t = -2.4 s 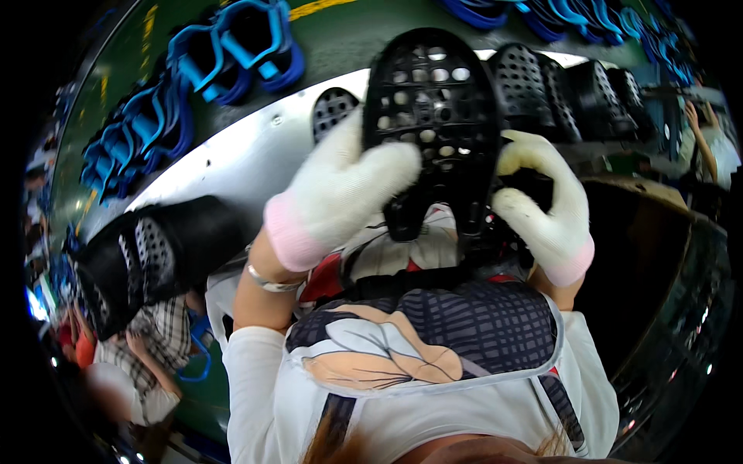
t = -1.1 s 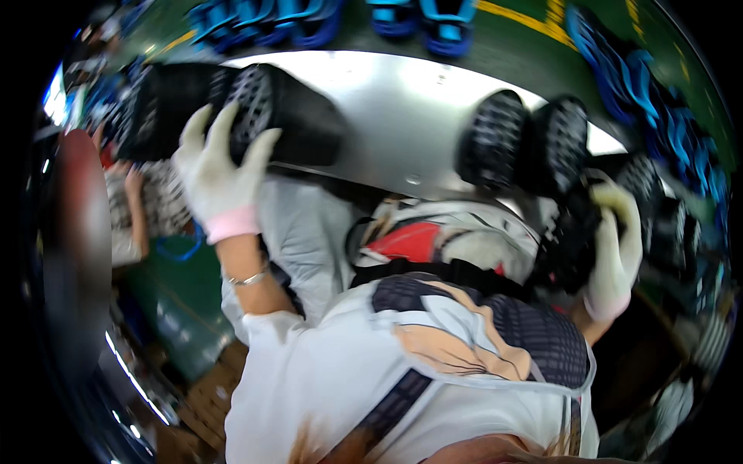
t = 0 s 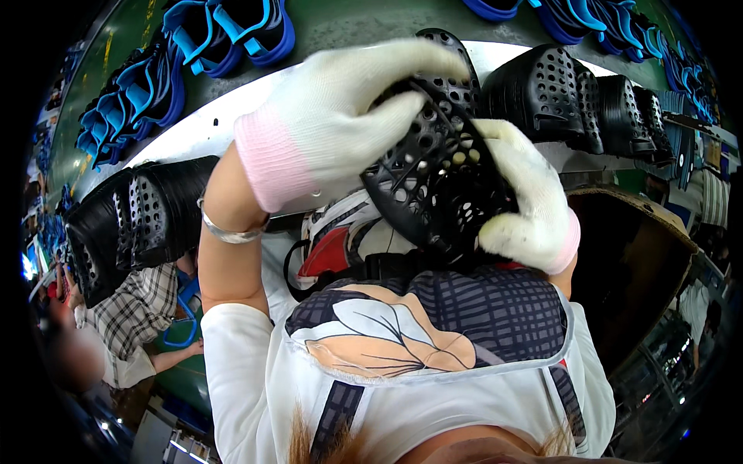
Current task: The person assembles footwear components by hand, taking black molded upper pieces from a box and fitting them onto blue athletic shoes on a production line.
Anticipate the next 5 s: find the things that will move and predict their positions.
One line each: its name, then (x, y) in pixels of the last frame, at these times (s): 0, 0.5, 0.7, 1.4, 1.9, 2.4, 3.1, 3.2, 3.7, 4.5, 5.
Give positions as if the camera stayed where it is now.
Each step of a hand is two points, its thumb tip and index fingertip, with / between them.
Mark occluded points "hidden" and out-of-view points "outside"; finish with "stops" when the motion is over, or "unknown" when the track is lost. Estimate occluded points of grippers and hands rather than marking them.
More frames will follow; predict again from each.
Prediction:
black perforated shoe insert: (427, 162) (467, 117) (470, 120) (523, 147) (632, 132) (662, 142) (591, 102) stops
black perforated shoe insert: hidden (503, 205) (508, 203) (538, 231) (570, 231) (571, 228) (588, 204) (607, 187) (571, 127) (599, 174) (489, 185)
left hand: (402, 95)/(444, 71) (441, 60)/(461, 61) (437, 58)/(455, 56) (599, 159)/(608, 102) (675, 103)/(662, 105) (687, 106)/(682, 112) (665, 178)/(650, 135) (636, 222)/(605, 151) (578, 151)/(571, 180) (595, 149)/(555, 52) (529, 166)/(518, 124)
right hand: (462, 224)/(462, 154) (520, 147)/(507, 131) (523, 155)/(515, 134) (571, 176)/(550, 172) (601, 188)/(574, 197) (594, 188)/(570, 196) (616, 199)/(613, 180) (631, 192)/(633, 169) (618, 146)/(610, 112) (595, 161)/(572, 130) (553, 150)/(520, 126)

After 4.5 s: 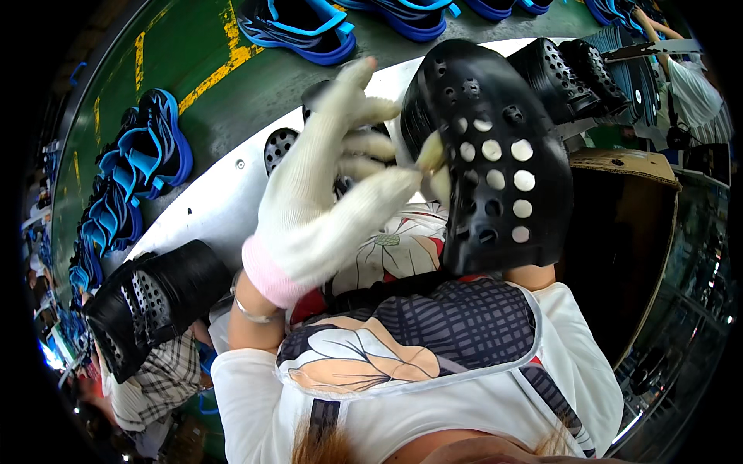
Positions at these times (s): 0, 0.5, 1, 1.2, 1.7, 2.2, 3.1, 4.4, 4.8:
black perforated shoe insert: (493, 162) (368, 221) (209, 266) (136, 339) (153, 293) stops
black perforated shoe insert: hidden (344, 117) (344, 117) (344, 117) (344, 117) (344, 117) (344, 117) (248, 193) (239, 172)
blue and black athletic shoe: (297, 28) (297, 28) (297, 28) (297, 28) (297, 28) (297, 28) (224, 42) (247, 49) (247, 49)
left hand: (402, 164)/(365, 72) (306, 227)/(329, 175) (218, 315)/(160, 297) (150, 348)/(122, 357) (160, 320)/(136, 320) (244, 136)/(224, 105) (231, 28)/(230, 41) (187, 145)/(226, 101) (180, 128)/(199, 113)
right hand: (469, 155)/(434, 134) (402, 170)/(380, 155) (262, 257)/(245, 231) (287, 264)/(256, 250) (348, 266)/(334, 251) (338, 214)/(328, 182) (352, 224)/(324, 189) (304, 233)/(290, 155) (267, 203)/(273, 134)

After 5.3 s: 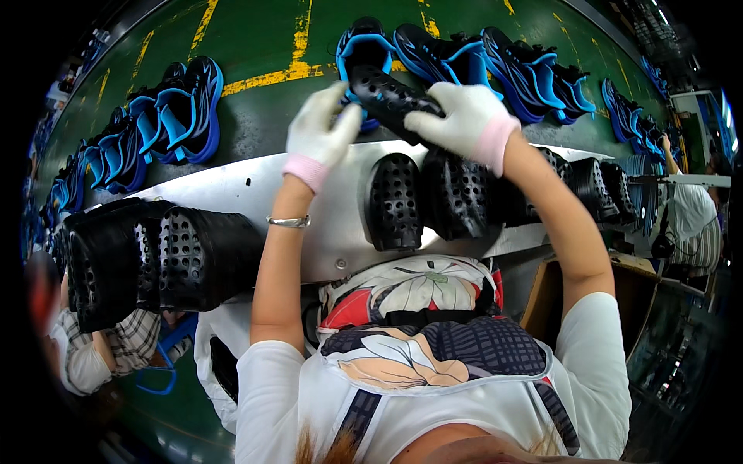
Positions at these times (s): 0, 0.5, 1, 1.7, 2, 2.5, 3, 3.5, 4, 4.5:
black perforated shoe insert: (460, 191) (460, 191) (460, 191) (472, 188) (489, 204) (473, 151) (476, 95) (456, 72) hidden hidden
blue and black athletic shoe: (365, 56) (366, 66) (362, 76) (340, 72) (325, 72) stops
blue and black athletic shoe: (443, 60) (443, 60) (443, 60) (443, 60) (443, 60) (443, 60) (443, 60) (410, 68) (400, 75) (383, 91)
left hand: (353, 109)/(345, 87) (405, 117)/(398, 108) (404, 118)/(388, 119) (349, 102)/(340, 70) (412, 135)/(398, 108) (465, 149)/(466, 130) (462, 83)/(464, 75) (447, 125)/(448, 103) (442, 129)/(435, 127) (386, 108)/(385, 92)
right hand: (408, 121)/(439, 116) (378, 73)/(390, 73) (369, 74)/(375, 71) (480, 234)/(486, 185) (494, 249)/(506, 194) (481, 214)/(500, 165) (483, 135)/(498, 129) (472, 73)/(499, 84) (418, 86)/(421, 85) (407, 108)/(413, 102)

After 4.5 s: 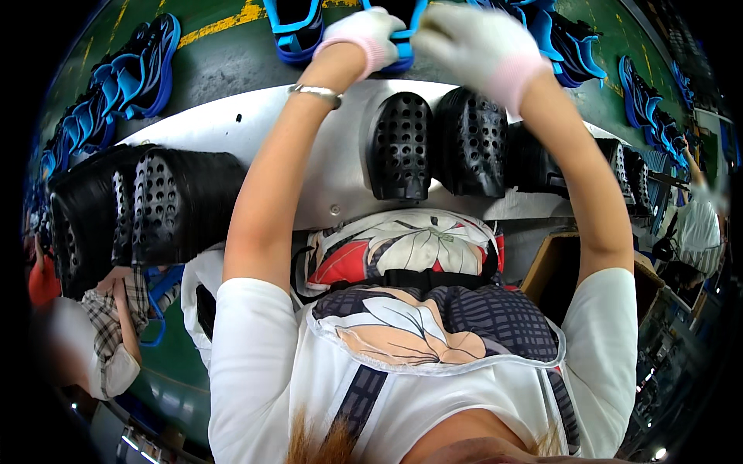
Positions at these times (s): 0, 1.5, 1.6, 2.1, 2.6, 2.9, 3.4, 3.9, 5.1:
black perforated shoe insert: (476, 142) (478, 139) (476, 140) (483, 114) (495, 80) (545, 58) (493, 20) hidden hidden
black perforated shoe insert: hidden hidden hidden hidden hidden (504, 142) (504, 142) (504, 142) (520, 154)
blue and black athletic shoe: (392, 26) (336, 13) stops
blue and black athletic shoe: (512, 17) (512, 17) (512, 17) (512, 17) (512, 17) (512, 17) (478, 11) (469, 16) (425, 2)
left hand: (395, 43)/(395, 26) (439, 109)/(449, 79) (434, 109)/(442, 75) (456, 70)/(465, 46) (516, 10)/outside (529, 45)/(506, 22) (497, 68)/(488, 62) (499, 79)/(481, 67) (417, 41)/(421, 13)
right hand: (421, 41)/(429, 37) (457, 221)/(442, 221) (457, 221)/(442, 218) (528, 176)/(531, 120) (529, 131)/(529, 97) (572, 92)/(581, 92) (505, 22)/(522, 29) (476, 28)/(471, 19) (515, 218)/(538, 178)

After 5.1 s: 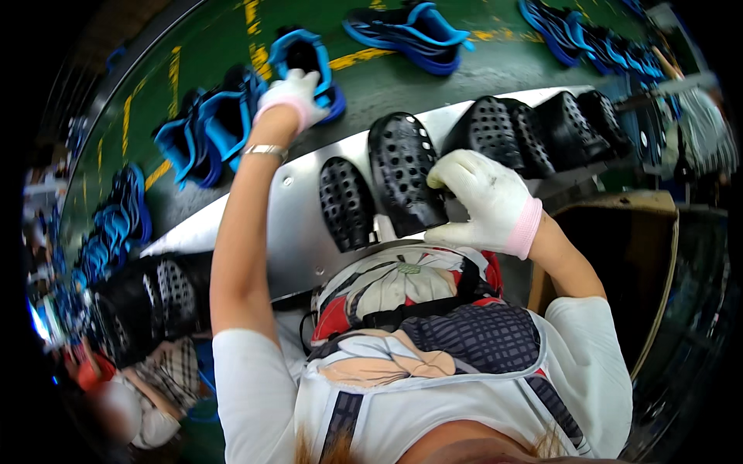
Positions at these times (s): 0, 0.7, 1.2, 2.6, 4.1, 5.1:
black perforated shoe insert: (406, 172) (415, 125) (426, 168) (431, 84) hidden hidden
blue and black athletic shoe: (304, 72) (252, 109) stops
blue and black athletic shoe: (409, 37) (381, 38) (340, 93) (340, 93) (303, 61) (330, 45)
left hand: (319, 105)/(314, 78) (398, 75)/(400, 64) (387, 105)/(429, 136) (416, 107)/(400, 82) (376, 102)/(366, 102) (377, 95)/(371, 87)
right hand: (435, 230)/(440, 182) (450, 191)/(462, 130) (478, 212)/(476, 154) (470, 105)/(471, 83) (327, 75)/(343, 56) (348, 54)/(357, 47)

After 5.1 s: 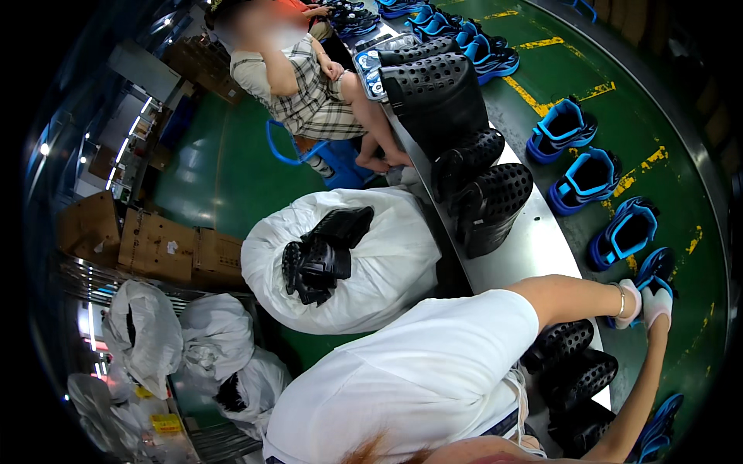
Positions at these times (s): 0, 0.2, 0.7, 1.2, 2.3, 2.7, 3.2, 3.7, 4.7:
bunch of black shoe inserts: hidden hidden hidden hidden hidden hidden hidden outside (576, 463)
blue and black athletic shoe: (654, 276) (641, 271) (632, 270) stops
left hand: (619, 323)/(621, 315) (612, 290)/(616, 283) (601, 317)/(615, 301) (580, 338)/(586, 321) (579, 292)/(582, 283) (581, 304)/(584, 295) (581, 295)/(582, 290) (584, 292)/(586, 291) (571, 440)/(634, 410)
right hand: (647, 291)/(650, 295) (637, 329)/(647, 317) outside outside outside outside outside outside outside

